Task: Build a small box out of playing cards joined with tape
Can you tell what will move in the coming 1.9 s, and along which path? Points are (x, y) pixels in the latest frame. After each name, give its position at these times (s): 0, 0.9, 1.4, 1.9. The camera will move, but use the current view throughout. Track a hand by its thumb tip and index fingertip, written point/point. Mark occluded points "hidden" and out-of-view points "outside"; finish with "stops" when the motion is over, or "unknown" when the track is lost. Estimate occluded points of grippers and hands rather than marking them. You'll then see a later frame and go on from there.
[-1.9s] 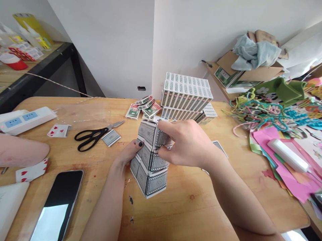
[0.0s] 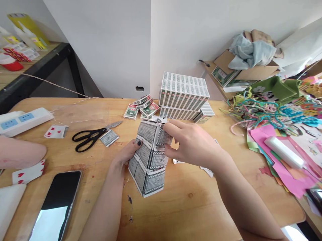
right hand: (169, 143)/(171, 142) (170, 143)/(171, 141) (168, 142)/(166, 136) (166, 143)/(164, 133)

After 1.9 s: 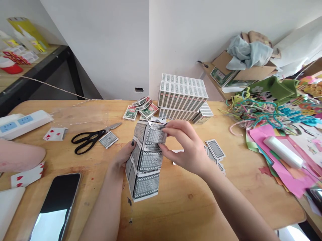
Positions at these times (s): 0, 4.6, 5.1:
box made of taped playing cards: (145, 159) (146, 153) (145, 153)
right hand: (165, 144)/(163, 135) (163, 155)/(158, 152) (161, 158)/(158, 148)

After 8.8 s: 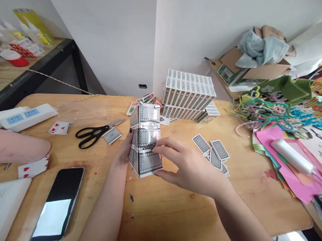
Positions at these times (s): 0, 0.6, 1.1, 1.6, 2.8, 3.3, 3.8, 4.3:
right hand: (159, 168)/(153, 155) (158, 171)/(153, 154) (160, 169)/(154, 152) (162, 167)/(155, 154) (163, 171)/(160, 156) (161, 172)/(158, 152) (166, 162)/(158, 143) (166, 163)/(161, 151)

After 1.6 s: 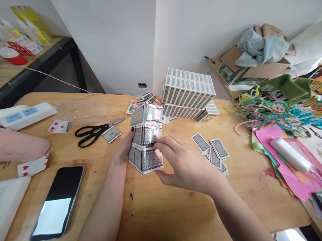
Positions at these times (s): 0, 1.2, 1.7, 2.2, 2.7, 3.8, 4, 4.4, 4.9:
right hand: (161, 165)/(154, 153) (163, 169)/(159, 154) (160, 170)/(157, 150) (166, 160)/(158, 142) (166, 161)/(160, 150) (167, 162)/(162, 152) (166, 162)/(164, 156) (165, 164)/(163, 155) (166, 161)/(162, 143)

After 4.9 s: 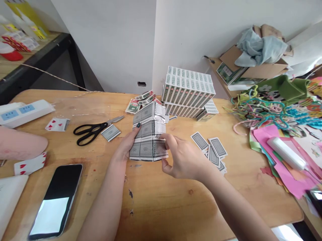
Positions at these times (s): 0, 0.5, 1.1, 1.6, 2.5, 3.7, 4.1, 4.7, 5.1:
box made of taped playing cards: (149, 132) (148, 134) (148, 140) (147, 139) (146, 138) (151, 139) (156, 140) stops
left hand: (140, 126)/(146, 129) (138, 127)/(144, 128) (139, 129)/(142, 130) (137, 129)/(142, 129) (135, 128)/(141, 129) (132, 123)/(143, 123) (129, 139)/(127, 135) (136, 173)/(136, 161) (138, 174)/(137, 160)
right hand: (166, 159)/(161, 141) (166, 163)/(161, 143) (165, 169)/(161, 153) (164, 168)/(158, 150) (163, 168)/(157, 147) (159, 171)/(163, 153) (151, 163)/(163, 151) (150, 155)/(159, 151) (150, 155)/(159, 150)

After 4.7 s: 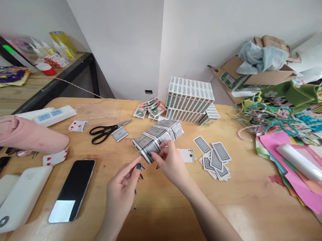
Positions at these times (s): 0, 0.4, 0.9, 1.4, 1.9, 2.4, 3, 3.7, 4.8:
box made of taped playing cards: (157, 139) (158, 139) (158, 139) (159, 138) (158, 138) (156, 139) (156, 139) (158, 140) (165, 140)
left hand: (141, 167)/(140, 158) (142, 168)/(142, 157) (141, 168)/(139, 156) (139, 166)/(138, 156) (146, 165)/(145, 161) (146, 169)/(144, 163) (145, 164)/(145, 162) (143, 164)/(146, 163) (142, 136)/(145, 132)
right hand: (153, 153)/(161, 150) (153, 153)/(161, 149) (153, 153)/(161, 149) (153, 154)/(162, 150) (163, 151)/(162, 155) (157, 163)/(157, 157) (156, 161)/(157, 156) (150, 165)/(156, 158) (166, 170)/(172, 159)

